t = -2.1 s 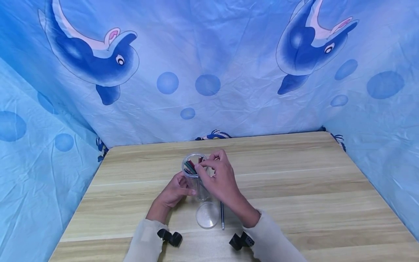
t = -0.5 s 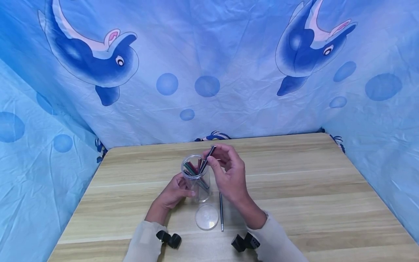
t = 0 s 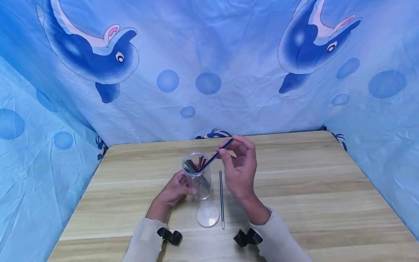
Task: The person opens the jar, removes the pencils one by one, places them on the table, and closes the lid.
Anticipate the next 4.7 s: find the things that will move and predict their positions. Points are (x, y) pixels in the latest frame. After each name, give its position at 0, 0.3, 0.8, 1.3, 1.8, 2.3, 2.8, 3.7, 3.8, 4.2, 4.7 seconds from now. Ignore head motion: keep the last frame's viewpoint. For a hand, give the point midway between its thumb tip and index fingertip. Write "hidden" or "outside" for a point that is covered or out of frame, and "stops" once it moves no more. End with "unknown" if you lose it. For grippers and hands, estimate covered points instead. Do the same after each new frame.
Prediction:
dark blue striped pencil: hidden (229, 153) (243, 147) (235, 161) (231, 169) (225, 179) (227, 189) (234, 197) (233, 196) (232, 197) (230, 198)
right hand: (224, 144) (243, 137) (260, 131) (239, 134) (226, 142) (220, 155) (221, 165) (225, 173) stops

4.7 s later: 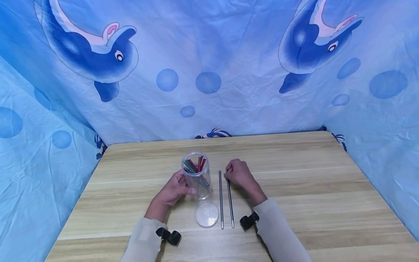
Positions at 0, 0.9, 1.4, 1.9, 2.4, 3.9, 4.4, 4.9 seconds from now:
red striped pencil: hidden hidden hidden hidden hidden (199, 167) (202, 162) (206, 161)
right hand: (223, 174) (216, 159) (204, 158) (203, 159) (201, 159) (197, 159) (205, 150) (214, 147)

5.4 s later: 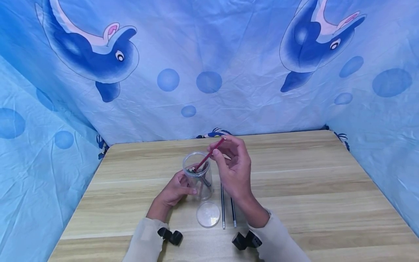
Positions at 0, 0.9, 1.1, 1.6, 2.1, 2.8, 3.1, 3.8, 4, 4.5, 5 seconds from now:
red striped pencil: (208, 156) (224, 150) (228, 148) (231, 148) (229, 157) (237, 188) (237, 194) (247, 195) (247, 194) (242, 196) (239, 198)
right hand: (214, 144) (240, 136) (245, 134) (249, 128) (236, 131) (230, 163) (229, 172) (234, 177) (235, 178) (233, 178) (231, 180)

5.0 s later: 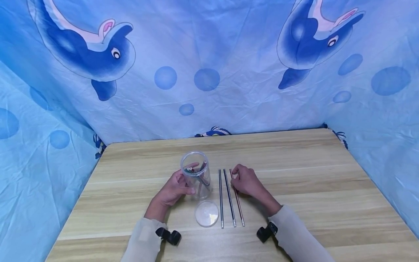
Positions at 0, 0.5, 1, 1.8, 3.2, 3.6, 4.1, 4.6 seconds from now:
right hand: (229, 179) (229, 177) (229, 177) (227, 177) (226, 172) (213, 160) (184, 173) (188, 177)

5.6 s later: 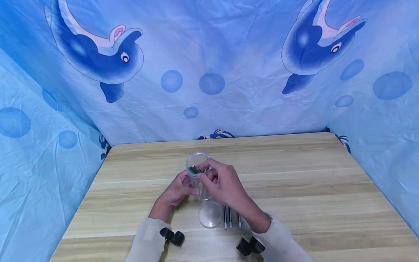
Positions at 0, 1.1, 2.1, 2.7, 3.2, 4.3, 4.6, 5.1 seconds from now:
dark blue striped pencil: (203, 172) hidden (244, 144) (245, 152) (245, 172) (246, 194) stops
right hand: (194, 175) (220, 149) (263, 131) (250, 132) (239, 148) (236, 170) (236, 173) (236, 175)

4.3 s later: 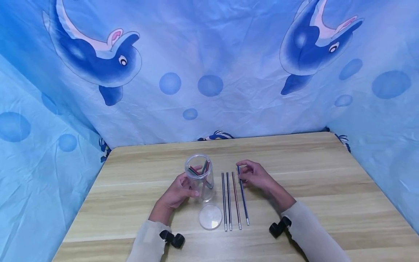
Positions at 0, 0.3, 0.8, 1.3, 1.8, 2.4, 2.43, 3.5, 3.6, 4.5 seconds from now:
right hand: (235, 171) (235, 175) (235, 176) (234, 177) (234, 176) (234, 174) (234, 174) (212, 157) (208, 156) (196, 165)

